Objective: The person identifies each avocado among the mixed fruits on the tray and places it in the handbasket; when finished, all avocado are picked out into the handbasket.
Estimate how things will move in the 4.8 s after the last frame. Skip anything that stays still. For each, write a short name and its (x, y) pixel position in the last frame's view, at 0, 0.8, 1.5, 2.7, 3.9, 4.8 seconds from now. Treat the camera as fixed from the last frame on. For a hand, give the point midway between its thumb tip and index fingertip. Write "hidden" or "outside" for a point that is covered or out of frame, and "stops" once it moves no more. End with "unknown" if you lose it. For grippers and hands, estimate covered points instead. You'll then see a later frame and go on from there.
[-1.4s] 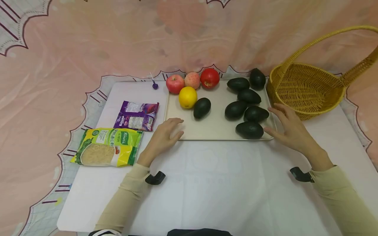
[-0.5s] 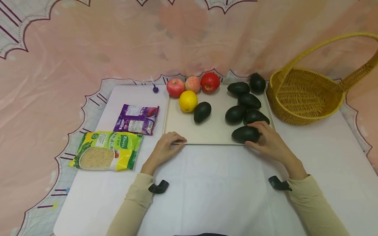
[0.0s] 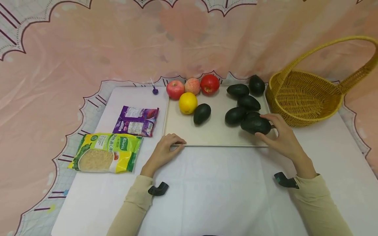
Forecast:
dark green avocado: (256, 125) (285, 108) (294, 102) (288, 104) stops
right hand: (255, 127) (285, 108) (293, 100) (284, 102) (270, 109) (250, 121)

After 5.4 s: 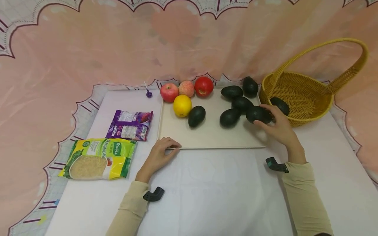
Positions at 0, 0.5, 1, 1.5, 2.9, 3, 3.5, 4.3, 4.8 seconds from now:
dark green avocado: (259, 115) (275, 108) (292, 105) (299, 106) (295, 106) (295, 106) (294, 107) stops
right hand: (253, 115) (270, 108) (288, 103) (295, 103) (293, 101) (294, 101) (294, 100) (280, 99) (252, 106)

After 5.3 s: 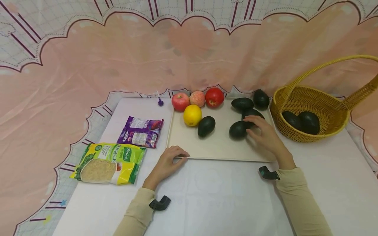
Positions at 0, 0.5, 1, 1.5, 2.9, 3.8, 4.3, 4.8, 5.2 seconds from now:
dark green avocado: (239, 130) (239, 130) (241, 131) (249, 125) (299, 114) (318, 112) (326, 112) (331, 114) (328, 117)
right hand: (241, 126) (237, 130) (236, 131) (244, 125) (299, 112) (318, 112) (325, 110) (329, 110) (327, 114)

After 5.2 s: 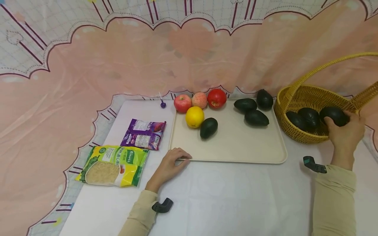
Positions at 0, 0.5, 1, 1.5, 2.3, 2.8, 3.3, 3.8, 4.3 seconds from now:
dark green avocado: (334, 117) (332, 117) (325, 121) stops
right hand: (334, 114) (333, 114) (330, 115) (335, 113) (309, 107) (293, 109) (269, 114) (255, 118) (251, 119)

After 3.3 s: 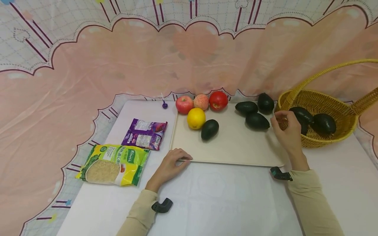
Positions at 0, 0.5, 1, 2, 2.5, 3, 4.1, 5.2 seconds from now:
dark green avocado: (258, 122) (258, 122) (257, 123) (268, 120) (280, 117) (293, 115) (315, 117) (319, 122)
right hand: (270, 117) (256, 120) (252, 122) (263, 119) (276, 114) (290, 112) (312, 113) (318, 117)

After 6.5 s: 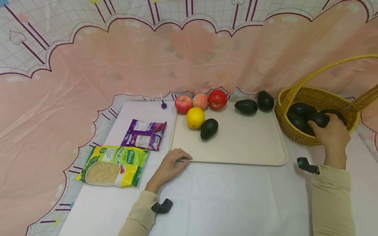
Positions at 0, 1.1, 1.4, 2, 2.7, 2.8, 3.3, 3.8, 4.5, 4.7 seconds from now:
right hand: (314, 117) (315, 118) (315, 116) (308, 112) (273, 115) (264, 117) (233, 126) (215, 128) (206, 129) (206, 131)

